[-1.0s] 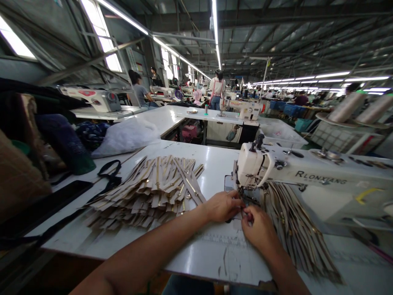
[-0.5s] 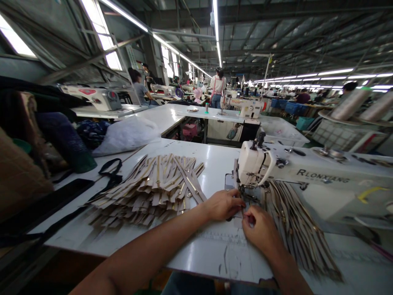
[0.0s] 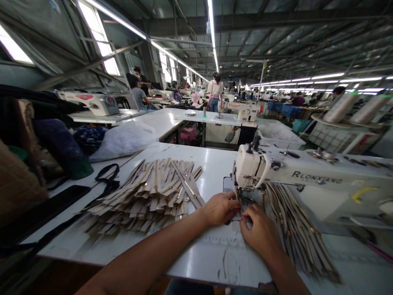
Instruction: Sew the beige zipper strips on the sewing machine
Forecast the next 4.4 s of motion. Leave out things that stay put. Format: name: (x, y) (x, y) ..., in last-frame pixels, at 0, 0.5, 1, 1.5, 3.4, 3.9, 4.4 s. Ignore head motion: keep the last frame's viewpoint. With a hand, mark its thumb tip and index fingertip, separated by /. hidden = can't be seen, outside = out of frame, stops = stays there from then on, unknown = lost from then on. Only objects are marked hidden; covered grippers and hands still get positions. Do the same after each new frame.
beige zipper strip: (240, 206) (239, 203) (239, 204) (239, 202) hidden (239, 213) (239, 221)
left hand: (237, 211)/(241, 209) (238, 208)/(240, 205) (237, 209)/(240, 195) (237, 210)/(240, 192) (244, 235)/(252, 230) (237, 205)/(239, 203) (238, 210)/(238, 209)
right hand: (246, 217)/(244, 219) (244, 215)/(242, 212) (245, 214)/(242, 205) (245, 214)/(242, 206) unknown

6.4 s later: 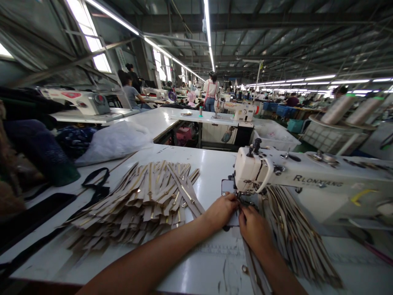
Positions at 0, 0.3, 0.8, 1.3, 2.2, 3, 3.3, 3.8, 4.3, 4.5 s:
beige zipper strip: (247, 249) (247, 250) (246, 249) (247, 249) (242, 239) (240, 232) (240, 233) (235, 230) (217, 193) (188, 192)
left hand: (240, 207)/(240, 210) (239, 209)/(240, 208) (239, 208)/(242, 206) (240, 208)/(244, 209) (238, 210)/(237, 212) (237, 211)/(237, 213) (238, 211)/(238, 213) (233, 216)/(234, 216) (210, 183)/(215, 184) (179, 181)/(183, 182)
right hand: (244, 212)/(239, 207) (244, 211)/(239, 205) (243, 212)/(239, 208) (249, 228)/(243, 223) (243, 212)/(238, 211) (243, 211)/(238, 204) (243, 211)/(238, 205) (239, 213)/(233, 208) stops

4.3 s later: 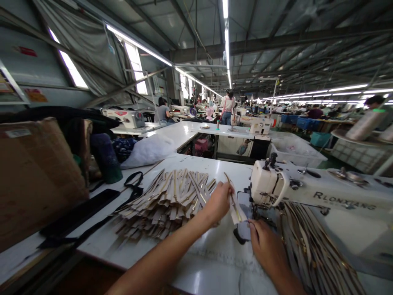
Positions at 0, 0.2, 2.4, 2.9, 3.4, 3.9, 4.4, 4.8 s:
beige zipper strip: (233, 202) (207, 199) hidden hidden hidden hidden hidden hidden
beige zipper strip: hidden hidden (241, 210) (245, 216) (234, 216) (248, 223) stops
left hand: (227, 192)/(232, 193) (199, 187)/(203, 189) (246, 207)/(245, 219) (252, 214)/(251, 221) (233, 190)/(231, 198) (249, 222)/(253, 224) (249, 223)/(253, 223) (249, 220)/(253, 219)
right hand: (253, 226)/(248, 222) (253, 225)/(248, 222) (247, 218)/(245, 228) unknown

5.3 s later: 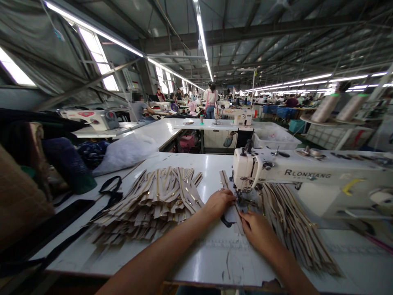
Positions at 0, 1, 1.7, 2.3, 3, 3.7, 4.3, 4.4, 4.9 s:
left hand: (234, 203)/(238, 201) (233, 202)/(237, 203) (235, 196)/(237, 197) (236, 196)/(237, 196) (236, 196)/(236, 198) (242, 217)/(244, 211) (240, 218)/(244, 214) stops
right hand: (244, 219)/(237, 214) (244, 215)/(237, 214) (243, 210)/(239, 208) (244, 212)/(239, 207) (244, 212)/(239, 208) (245, 217)/(244, 218) (246, 221)/(245, 224) (247, 221)/(246, 225) (247, 220)/(247, 227)

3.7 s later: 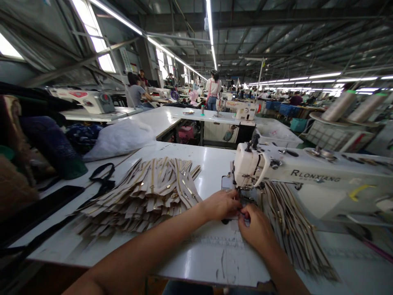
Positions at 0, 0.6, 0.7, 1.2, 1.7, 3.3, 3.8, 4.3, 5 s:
beige zipper strip: (238, 199) (238, 203) (238, 204) (238, 201) (236, 197) (229, 184) (221, 193) (236, 222) (230, 226)
left hand: (239, 215)/(242, 209) (238, 216)/(242, 213) (238, 216)/(242, 213) (238, 217)/(241, 215) (237, 212)/(237, 209) (236, 210)/(233, 192) (227, 215)/(223, 217) (253, 180)/(244, 176) (232, 179)/(227, 180)
right hand: (243, 215)/(242, 216) (244, 220)/(243, 223) (244, 220)/(243, 224) (244, 218)/(244, 225) (243, 214)/(239, 212) unknown

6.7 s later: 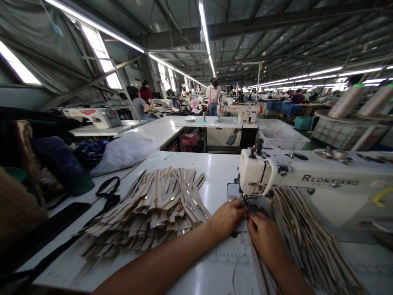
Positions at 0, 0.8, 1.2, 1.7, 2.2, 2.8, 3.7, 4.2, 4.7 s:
beige zipper strip: (254, 256) (253, 254) (255, 256) (253, 253) (254, 257) (253, 255) (248, 242) (245, 222) (241, 224)
left hand: (249, 217)/(250, 216) (248, 211)/(247, 214) (246, 215)/(247, 212) (247, 214)/(251, 210) (246, 215)/(252, 214) (247, 219)/(248, 217) (245, 218)/(247, 217) (245, 222)/(243, 218) (239, 242)/(240, 217)
right hand: (251, 219)/(246, 218) (251, 217)/(246, 212) (251, 217)/(246, 211) (251, 217)/(247, 214) (257, 235)/(250, 230) (255, 226)/(247, 226) (251, 216)/(246, 209) (249, 217)/(244, 210) unknown

